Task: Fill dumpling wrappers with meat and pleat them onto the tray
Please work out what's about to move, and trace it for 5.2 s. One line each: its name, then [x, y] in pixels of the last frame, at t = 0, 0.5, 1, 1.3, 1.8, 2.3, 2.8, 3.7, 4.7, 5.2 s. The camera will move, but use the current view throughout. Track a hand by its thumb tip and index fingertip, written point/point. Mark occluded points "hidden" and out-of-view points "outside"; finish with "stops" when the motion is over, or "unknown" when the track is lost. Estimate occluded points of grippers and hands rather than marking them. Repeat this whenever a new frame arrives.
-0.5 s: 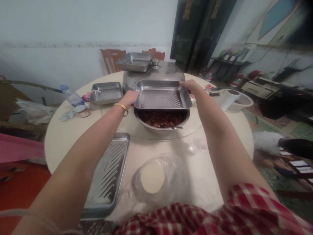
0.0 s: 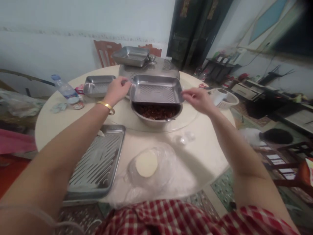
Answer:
round dumpling wrapper: [147, 163] [147, 163] [149, 163] [149, 163] [148, 172] [148, 166] [150, 162] [149, 165] stops
left hand: [129, 84]/[129, 83] [145, 157]/[145, 153] [148, 155]/[147, 153] [148, 154]/[146, 155] [145, 165]/[144, 167] [145, 160]/[145, 160] [154, 168]/[151, 154] [146, 165]/[149, 161] [147, 164]/[153, 162] [149, 163]/[151, 159]
right hand: [183, 94]/[180, 93] [166, 157]/[161, 154] [159, 158]/[155, 155] [159, 158]/[154, 155] [151, 171]/[148, 167] [150, 164]/[146, 157] [159, 162]/[154, 161] [152, 164]/[151, 164] [153, 163]/[152, 163] [153, 165]/[150, 163]

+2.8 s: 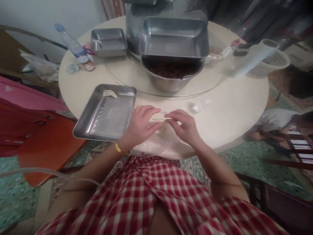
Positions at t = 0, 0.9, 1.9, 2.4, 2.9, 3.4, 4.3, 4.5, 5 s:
round dumpling wrapper: [159, 118] [158, 121] [159, 122] [159, 123] [160, 123] [162, 124] [156, 122] [155, 126] [144, 132]
left hand: [162, 123]/[160, 111] [155, 121]/[158, 119] [156, 121]/[162, 119] [158, 120]/[160, 118] [157, 117]/[156, 116] [156, 122]/[162, 119] [143, 129]/[146, 129] [145, 130]/[147, 129] [131, 110]/[149, 117]
right hand: [168, 119]/[163, 118] [160, 120]/[160, 121] [161, 119]/[161, 121] [161, 122]/[159, 121] [161, 117]/[160, 117] [160, 119]/[164, 120] [167, 112]/[164, 111] [160, 122]/[155, 116] [140, 130]/[147, 128]

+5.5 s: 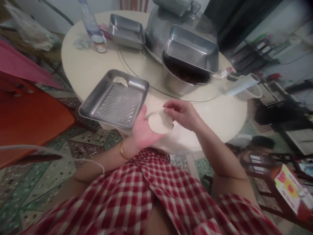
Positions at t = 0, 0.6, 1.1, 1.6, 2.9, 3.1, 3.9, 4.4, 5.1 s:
round dumpling wrapper: [160, 122] [163, 110] [161, 105] [159, 106] [159, 102] [159, 103] [161, 103] [168, 104] [169, 103]
metal spoon: hidden hidden [193, 81] [192, 79] [198, 73] [196, 74] [203, 72] [188, 94] [188, 103]
spoonful of meat filling: hidden hidden hidden hidden [184, 74] [183, 77] [189, 75] [171, 94] [169, 101]
left hand: [145, 104]/[173, 110] [148, 92]/[171, 97] [149, 88]/[166, 93] [149, 88]/[164, 94] [149, 85]/[164, 91] [150, 87]/[165, 92] [152, 87]/[165, 92] [156, 87]/[173, 90] [166, 91]/[176, 92]
right hand: [165, 109]/[165, 110] [208, 89]/[213, 79] [195, 79]/[191, 81] [196, 74]/[191, 79] [215, 66]/[209, 69] [212, 66]/[203, 72] [219, 60]/[217, 65] [210, 86]/[205, 92] [208, 107]/[203, 107]

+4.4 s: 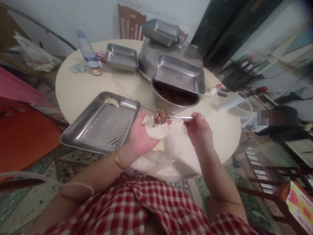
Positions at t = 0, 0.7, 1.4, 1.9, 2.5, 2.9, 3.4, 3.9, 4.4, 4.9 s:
round dumpling wrapper: [157, 128] [157, 129] [155, 129] [155, 127] [159, 133] [163, 140] [162, 140] [162, 140] [161, 137] [161, 137]
metal spoon: [177, 118] [176, 129] [171, 122] [187, 103] [181, 106] stops
spoonful of meat filling: [160, 117] [157, 126] [157, 126] [156, 125] [160, 131] [165, 137] [164, 139] [163, 138] [162, 136] [162, 135]
left hand: [145, 112]/[162, 113] [154, 116]/[164, 117] [158, 122]/[160, 119] [146, 112]/[163, 115] [152, 118]/[167, 122] [167, 129]/[169, 127] [169, 135]/[168, 129] [165, 127]/[171, 129] [158, 122]/[170, 125] [155, 119]/[169, 123]
right hand: [197, 112]/[193, 116] [197, 134]/[191, 134] [198, 134]/[190, 133] [193, 103]/[189, 101] [184, 139]/[180, 132] [203, 142]/[200, 136] [205, 143]/[201, 139] [204, 143]/[200, 139] [209, 134]/[204, 130] [204, 128]/[200, 121]

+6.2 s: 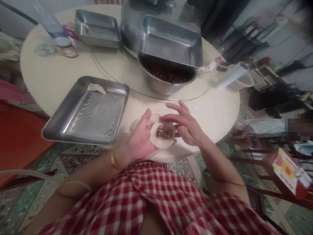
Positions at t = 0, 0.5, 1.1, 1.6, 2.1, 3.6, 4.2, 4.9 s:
round dumpling wrapper: [163, 134] [159, 128] [157, 125] [156, 122] [155, 118] [154, 116] [153, 117] [151, 117]
spoonful of meat filling: [165, 133] [161, 126] [158, 123] [157, 120] [156, 117] [156, 115] [154, 115] [152, 116]
left hand: [151, 110]/[177, 116] [145, 104]/[171, 113] [141, 102]/[165, 110] [141, 101]/[163, 106] [140, 99]/[162, 103] [136, 97]/[159, 99] [133, 97]/[157, 98] [133, 97]/[157, 98]
right hand: [179, 130]/[160, 120] [187, 135]/[169, 120] [188, 147]/[171, 133] [172, 159]/[161, 148] [200, 109]/[196, 106] [155, 149]/[147, 137] [167, 147]/[159, 139] [175, 139]/[167, 131]

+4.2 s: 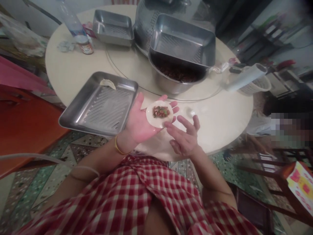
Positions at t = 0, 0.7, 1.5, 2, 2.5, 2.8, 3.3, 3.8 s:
round dumpling wrapper: [159, 114] [158, 114] [156, 115] [156, 117] [155, 121] [167, 134] [167, 141] [167, 140]
spoonful of meat filling: [161, 112] [159, 113] [156, 113] [156, 115] [156, 118] [168, 131] [169, 138] [169, 139]
left hand: [142, 93]/[165, 95] [142, 93]/[165, 96] [135, 93]/[164, 96] unknown
right hand: [171, 144]/[164, 135] [180, 137]/[173, 127] unknown

